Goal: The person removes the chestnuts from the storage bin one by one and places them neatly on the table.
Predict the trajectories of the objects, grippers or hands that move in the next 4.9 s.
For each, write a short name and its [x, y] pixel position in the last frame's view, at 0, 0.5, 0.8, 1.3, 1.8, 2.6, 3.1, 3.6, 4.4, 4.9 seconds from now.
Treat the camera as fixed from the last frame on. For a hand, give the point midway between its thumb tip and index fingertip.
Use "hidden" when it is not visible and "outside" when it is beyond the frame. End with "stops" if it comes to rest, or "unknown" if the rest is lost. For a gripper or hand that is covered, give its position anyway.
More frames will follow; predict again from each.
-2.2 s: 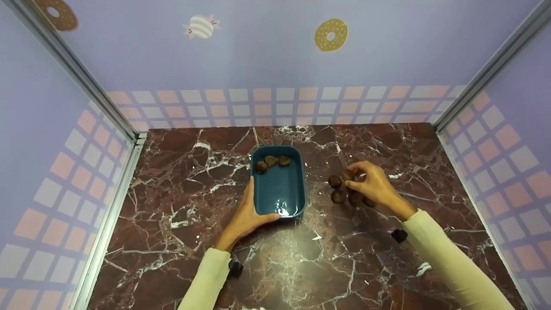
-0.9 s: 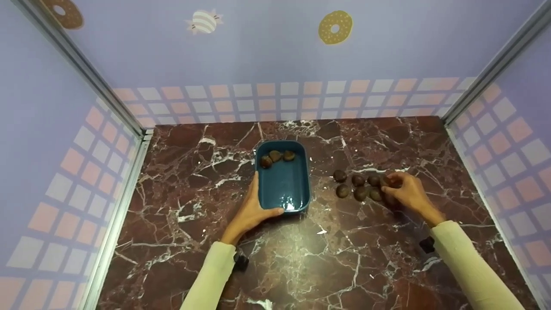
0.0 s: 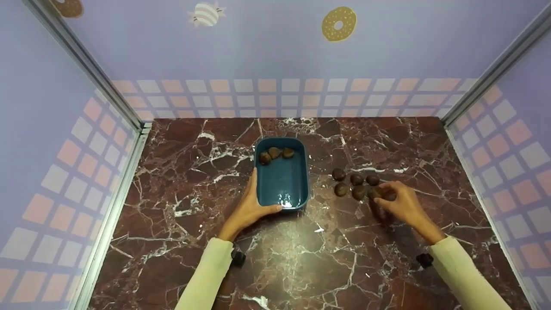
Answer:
brown chestnut: [380, 193] [356, 199] [347, 204] [343, 206] stops
right hand: [374, 190] [351, 197] [343, 202] [339, 204] [339, 198] [325, 177] [312, 167] [295, 162] [282, 160] [273, 157]

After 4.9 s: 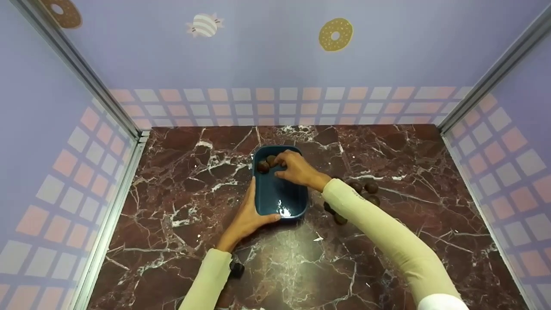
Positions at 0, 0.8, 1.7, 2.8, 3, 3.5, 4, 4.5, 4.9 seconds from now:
brown chestnut: [263, 166] [262, 166] [263, 175] [298, 169] [306, 169] [325, 163] [335, 167] stops
right hand: [272, 165] [262, 164] [260, 176] [293, 170] [301, 169] [321, 162] [332, 166] stops

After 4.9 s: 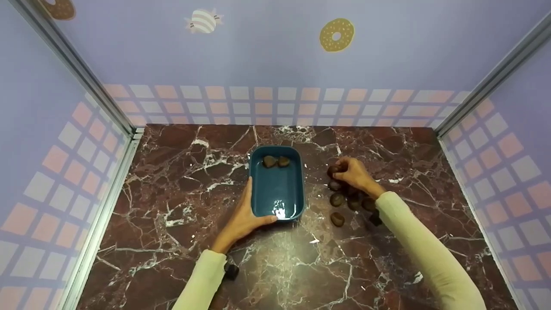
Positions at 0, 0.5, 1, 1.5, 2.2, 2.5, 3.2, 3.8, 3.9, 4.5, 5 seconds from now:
brown chestnut: [270, 161] [270, 161] [270, 161] [270, 161] [270, 161] [270, 161] [266, 164] [263, 169] [262, 170] [263, 176] [272, 178]
right hand: [332, 168] [332, 163] [321, 159] [300, 161] [273, 165] [269, 164] [264, 163] [258, 168] [258, 169] [259, 175] [268, 176]

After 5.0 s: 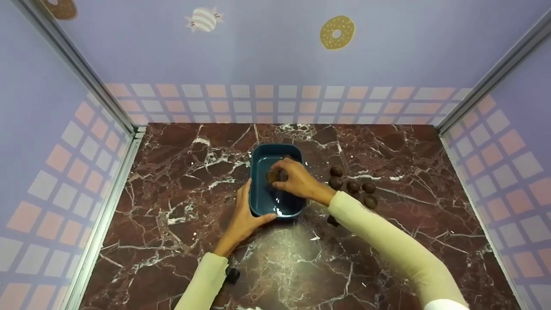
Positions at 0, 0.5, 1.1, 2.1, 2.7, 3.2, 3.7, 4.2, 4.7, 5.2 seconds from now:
brown chestnut: [273, 176] [309, 179] [339, 180] [360, 170] [362, 172] [353, 170] [352, 173] hidden hidden hidden
right hand: [269, 174] [304, 176] [336, 176] [356, 167] [359, 169] [350, 166] [351, 165] [335, 159] [309, 161] [289, 165]

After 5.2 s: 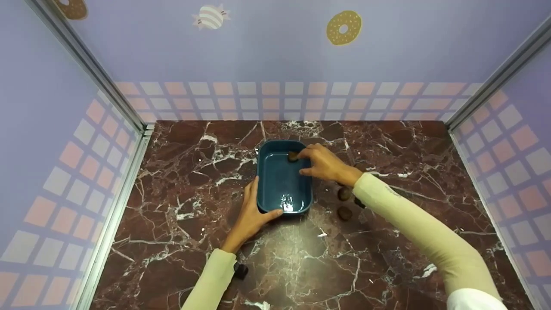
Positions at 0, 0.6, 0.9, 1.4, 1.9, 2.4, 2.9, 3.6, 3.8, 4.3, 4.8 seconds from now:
brown chestnut: [293, 156] [293, 156] [291, 161] [282, 171] [282, 170] [281, 171] [289, 164] [314, 161] [322, 161] [346, 164] [370, 165]
right hand: [296, 162] [287, 161] [286, 160] [286, 168] [280, 168] [278, 167] [285, 163] [310, 159] [319, 160] [343, 159] [365, 161]

